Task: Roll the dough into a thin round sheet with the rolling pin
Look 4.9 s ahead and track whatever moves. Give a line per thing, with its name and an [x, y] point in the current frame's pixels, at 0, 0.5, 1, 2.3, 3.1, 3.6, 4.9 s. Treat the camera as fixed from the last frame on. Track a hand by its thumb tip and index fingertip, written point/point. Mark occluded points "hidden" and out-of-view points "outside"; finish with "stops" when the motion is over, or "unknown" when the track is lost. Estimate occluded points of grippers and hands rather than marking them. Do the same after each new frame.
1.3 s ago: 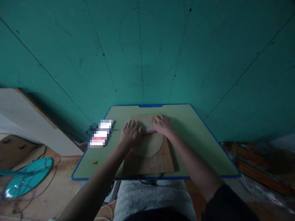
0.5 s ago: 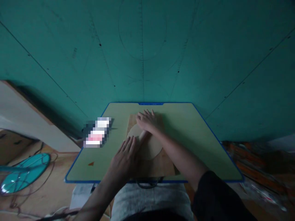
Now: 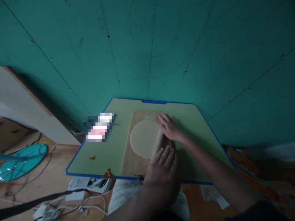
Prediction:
wooden rolling pin: [159, 142] [147, 140] [151, 140] [156, 133] [148, 131] [145, 128] [140, 149]
left hand: [179, 176]/[177, 155] [153, 167]/[157, 148] [160, 168]/[164, 153] [160, 176]/[164, 157] [138, 134]/[139, 131] [138, 119]/[135, 117] [131, 168]/[129, 148]
right hand: [159, 124]/[156, 115] [136, 119]/[135, 114] [141, 122]/[139, 118] [151, 130]/[155, 118] [156, 129]/[154, 126] [149, 115]/[150, 115] [151, 159]/[148, 141]

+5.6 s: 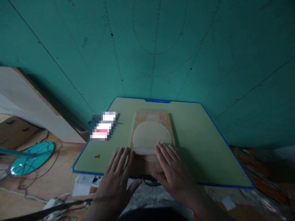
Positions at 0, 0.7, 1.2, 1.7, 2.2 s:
wooden rolling pin: [144, 151] [149, 131] [150, 123] [150, 133] [183, 124]
left hand: [139, 175]/[134, 150] [140, 125]/[138, 118] [145, 112]/[142, 107] [144, 130]/[143, 121] [145, 120]/[145, 121]
right hand: [151, 169]/[152, 145] [154, 124]/[155, 118] [153, 112]/[154, 108] [154, 133]/[152, 126] [192, 132]/[190, 131]

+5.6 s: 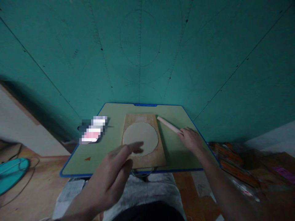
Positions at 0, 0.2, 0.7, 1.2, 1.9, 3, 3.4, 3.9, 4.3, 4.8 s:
wooden rolling pin: [171, 126] [168, 123] [139, 127] [137, 129] [138, 138] [143, 140] [156, 139] [144, 134] [146, 145] [145, 141]
left hand: [127, 162]/[140, 150] [134, 140]/[136, 126] [131, 131]/[129, 133] [131, 125]/[130, 123] [133, 153]/[133, 140] [143, 161]/[145, 141] [162, 165]/[165, 148] [137, 130]/[136, 126] [142, 152]/[138, 138] [141, 143]/[135, 133]
right hand: [179, 133]/[180, 135] [179, 128]/[179, 128] [145, 129]/[144, 127] [141, 121]/[141, 117] [135, 124]/[134, 120] [134, 122]/[134, 117] [156, 126]/[153, 123] [152, 126]/[149, 120] [156, 145]/[153, 134] [151, 133]/[149, 125]

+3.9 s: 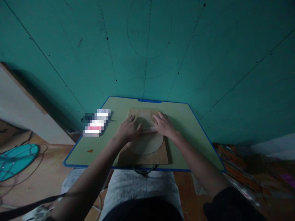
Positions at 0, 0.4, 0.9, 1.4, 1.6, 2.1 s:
wooden rolling pin: [147, 130] [148, 141] [147, 137] [143, 141] [136, 136] [143, 138]
left hand: [140, 126]/[139, 121] [143, 148]/[141, 134] [144, 139]/[138, 128] [129, 154]/[139, 140] [126, 151]/[131, 138] [145, 164]/[148, 141]
right hand: [155, 122]/[153, 116] [159, 142]/[156, 131] [154, 129]/[152, 121] [145, 125]/[144, 120] [130, 115]/[130, 116] [136, 125]/[134, 117]

